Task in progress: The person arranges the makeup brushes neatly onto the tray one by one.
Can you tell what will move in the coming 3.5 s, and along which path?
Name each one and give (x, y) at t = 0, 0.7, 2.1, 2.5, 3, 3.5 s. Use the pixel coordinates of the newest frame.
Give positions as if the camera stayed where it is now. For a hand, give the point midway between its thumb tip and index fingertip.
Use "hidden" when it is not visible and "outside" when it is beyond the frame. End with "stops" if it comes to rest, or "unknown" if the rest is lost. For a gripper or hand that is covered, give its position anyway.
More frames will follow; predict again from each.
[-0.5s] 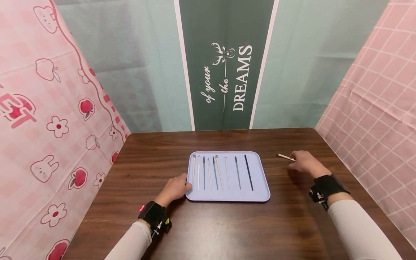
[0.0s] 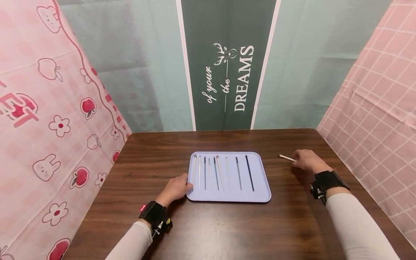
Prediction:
white makeup brush: (296, 161) (297, 162) (274, 169) (263, 172) (257, 174) (256, 174)
right hand: (302, 161) (303, 163) (279, 166) (269, 168) (263, 170) (262, 171)

